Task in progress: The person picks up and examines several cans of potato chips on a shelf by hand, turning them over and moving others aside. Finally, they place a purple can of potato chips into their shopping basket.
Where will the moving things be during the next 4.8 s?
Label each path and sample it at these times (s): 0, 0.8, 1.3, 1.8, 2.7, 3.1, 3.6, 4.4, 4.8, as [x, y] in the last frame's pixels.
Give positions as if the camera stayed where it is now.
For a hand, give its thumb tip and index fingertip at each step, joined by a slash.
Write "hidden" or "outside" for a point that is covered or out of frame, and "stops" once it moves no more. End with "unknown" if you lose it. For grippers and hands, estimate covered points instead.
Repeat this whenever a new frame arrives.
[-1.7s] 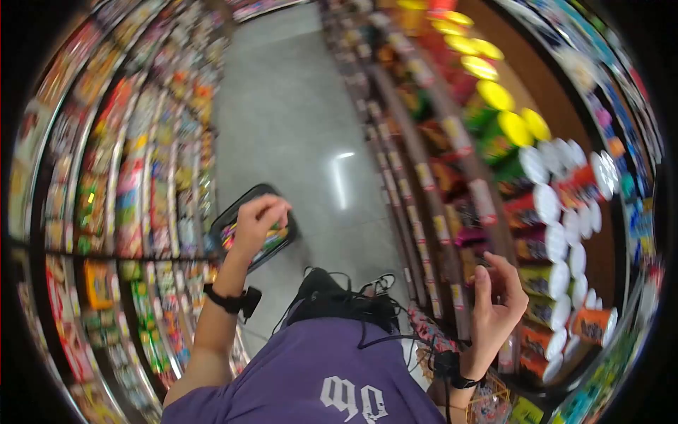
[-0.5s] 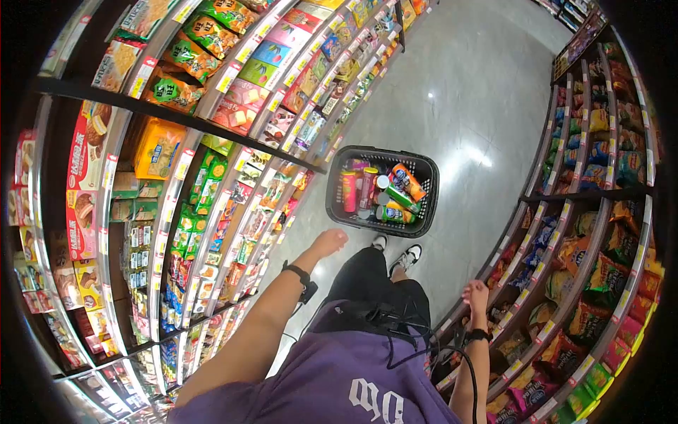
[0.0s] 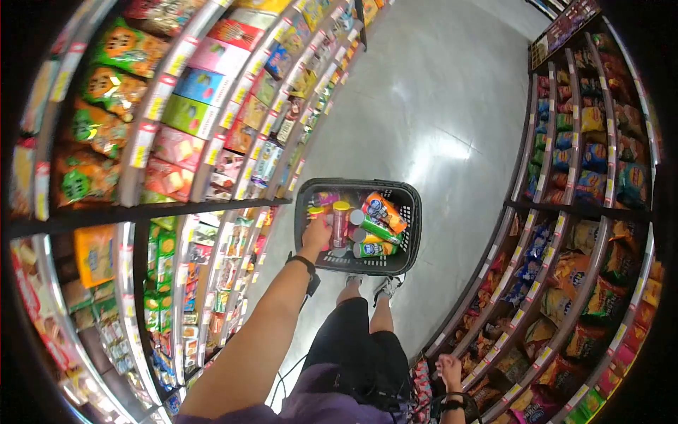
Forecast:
maroon Lay's chip can with yellow lid: [340, 225] [348, 226] [463, 334] hidden [577, 404] [593, 391] [643, 301] hidden hidden
left hand: [331, 223]/[325, 217] [351, 224]/[347, 208] [470, 318]/[489, 285] unknown
right hand: [441, 356]/[440, 357] [412, 366]/[411, 368] [473, 351]/[476, 336] outside/[555, 406] outside/[562, 400] [573, 417]/[580, 388] [633, 331]/[628, 304] unknown

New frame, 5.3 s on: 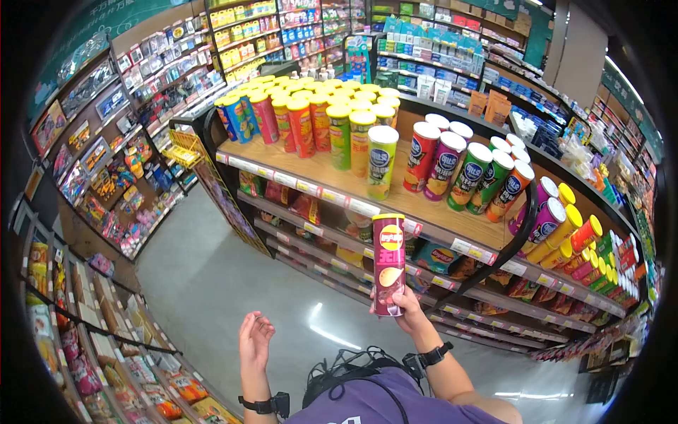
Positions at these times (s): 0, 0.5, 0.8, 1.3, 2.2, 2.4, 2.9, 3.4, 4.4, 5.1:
maroon Lay's chip can with yellow lid: [389, 265] [380, 293] [376, 304] [376, 315] [301, 281] [240, 251] [230, 205] [256, 144] [272, 119] [272, 122]
left hand: [250, 316]/[257, 314] [231, 312]/[239, 312] [223, 319]/[230, 318] [222, 332]/[230, 332] [235, 300]/[248, 297] [197, 264]/[207, 245] [204, 206]/[210, 190] [237, 148]/[242, 129] [227, 153]/[231, 150] [227, 157]/[231, 155]
right hand: [395, 296]/[379, 282] [360, 334]/[355, 314] [352, 346]/[350, 324] [353, 359]/[351, 336] [275, 317]/[283, 297] [215, 280]/[227, 259] [207, 218]/[225, 187] [231, 131]/[235, 111] [254, 112]/[255, 96] [265, 76]/[269, 64]

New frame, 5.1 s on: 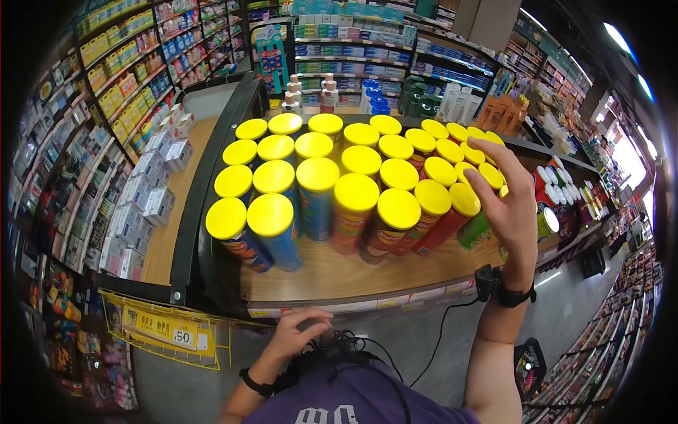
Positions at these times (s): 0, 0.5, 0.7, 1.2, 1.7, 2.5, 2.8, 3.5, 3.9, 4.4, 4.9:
orange Copico chip can with white lid: hidden hidden hidden [518, 365] [518, 365] [518, 365] [514, 369] [565, 342] [600, 299] [602, 306] [599, 282]
left hand: [325, 326]/[329, 317] [333, 332]/[340, 326] [352, 335]/[358, 331] [489, 353]/[487, 353] [546, 352]/[544, 355] [553, 324]/[550, 327] [539, 335]/[536, 337] [566, 334]/[563, 334] [576, 326]/[574, 324] [559, 348]/[557, 345] [571, 316]/[569, 313]
right hand: [472, 174]/[478, 143] [480, 265]/[483, 253] [465, 315]/[467, 307] [504, 376]/[504, 371] [524, 407]/[522, 405] [530, 373]/[526, 374] [514, 368]/[508, 367] [566, 340]/[562, 341] [601, 303]/[598, 296] [605, 312]/[597, 302] [601, 288]/[595, 279]

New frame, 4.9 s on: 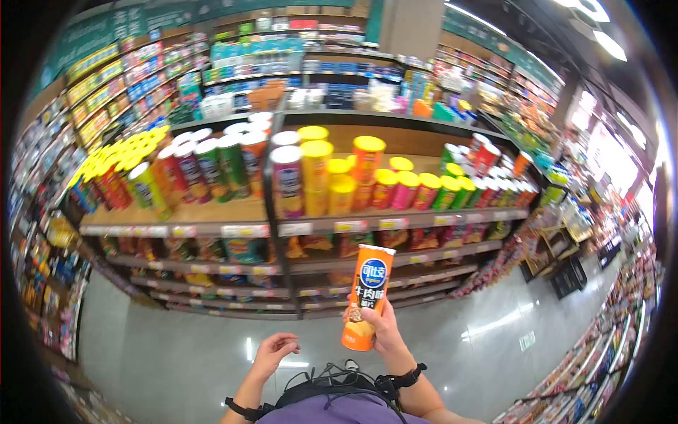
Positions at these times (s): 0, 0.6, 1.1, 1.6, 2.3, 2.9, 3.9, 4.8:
orange Copico chip can with white lid: [368, 298] [483, 264] [415, 240] [314, 262] [174, 380] [153, 382] [134, 323] [157, 258]
left hand: [296, 346]/[298, 340] [377, 309]/[379, 305] [322, 326]/[322, 320] [261, 359]/[262, 352] [168, 408]/[173, 381] [142, 402]/[155, 381] [124, 340]/[138, 323] [119, 301]/[124, 287]
right hand: [362, 311]/[359, 291] [486, 266]/[479, 257] [422, 242]/[409, 237] [313, 276]/[304, 259] [190, 377]/[185, 379] [166, 368]/[166, 371] [158, 296]/[159, 304] [146, 255]/[146, 240]

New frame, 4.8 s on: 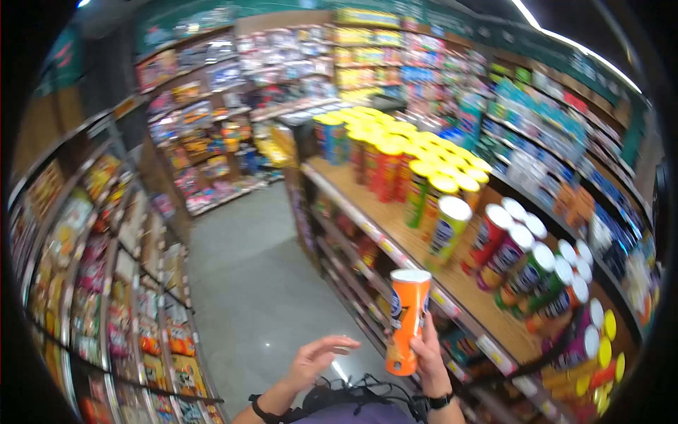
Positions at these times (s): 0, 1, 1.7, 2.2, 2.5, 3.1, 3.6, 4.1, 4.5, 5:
orange Copico chip can with white lid: [407, 322] [551, 323] stops
left hand: [334, 358]/[352, 342] [543, 340]/[551, 311] [540, 342]/[547, 310] [391, 359]/[395, 347] [269, 405]/[264, 403] [353, 407]/[351, 405] outside outside outside outside
right hand: [416, 340]/[415, 301] [497, 412]/[515, 399] outside/[491, 414] outside outside outside outside outside outside outside

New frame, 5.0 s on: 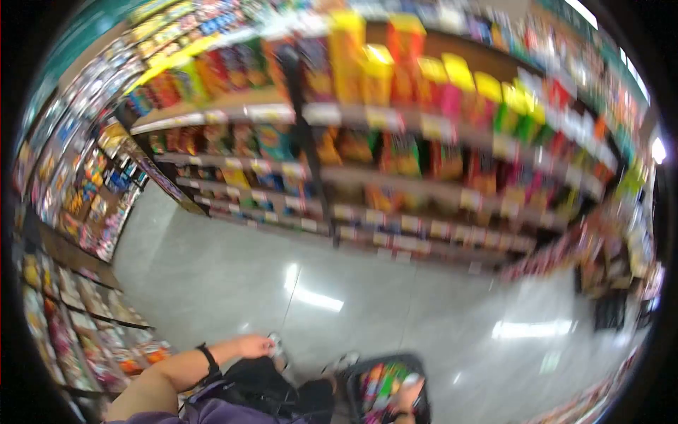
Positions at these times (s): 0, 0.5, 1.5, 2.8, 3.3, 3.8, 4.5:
green Copico chip can with white lid: hidden hidden [100, 243] [139, 137] hidden hidden [132, 164]

